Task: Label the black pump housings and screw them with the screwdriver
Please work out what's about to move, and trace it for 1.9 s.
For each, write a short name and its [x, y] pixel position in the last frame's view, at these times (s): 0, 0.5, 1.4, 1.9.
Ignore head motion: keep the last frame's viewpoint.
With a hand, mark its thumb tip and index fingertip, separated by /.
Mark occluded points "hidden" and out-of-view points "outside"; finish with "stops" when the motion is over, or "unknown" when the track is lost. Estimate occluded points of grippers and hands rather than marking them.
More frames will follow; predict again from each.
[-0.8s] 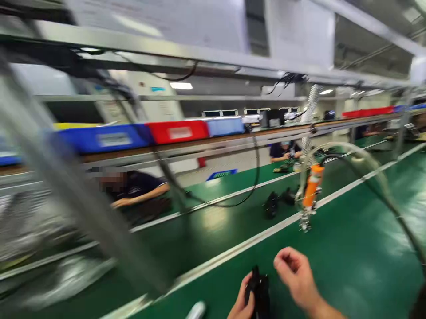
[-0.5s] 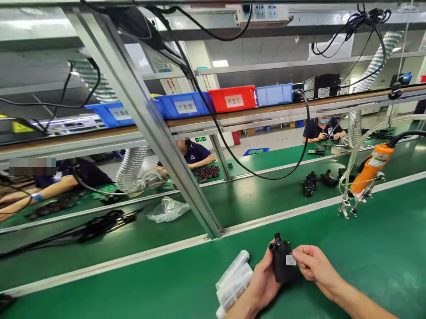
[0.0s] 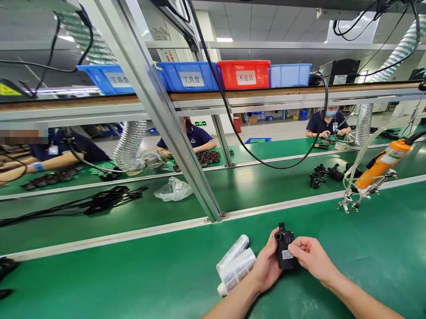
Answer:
right hand: [289, 245]/[293, 255] [293, 240]/[297, 253] [290, 247]/[295, 245] [289, 250]/[290, 238]

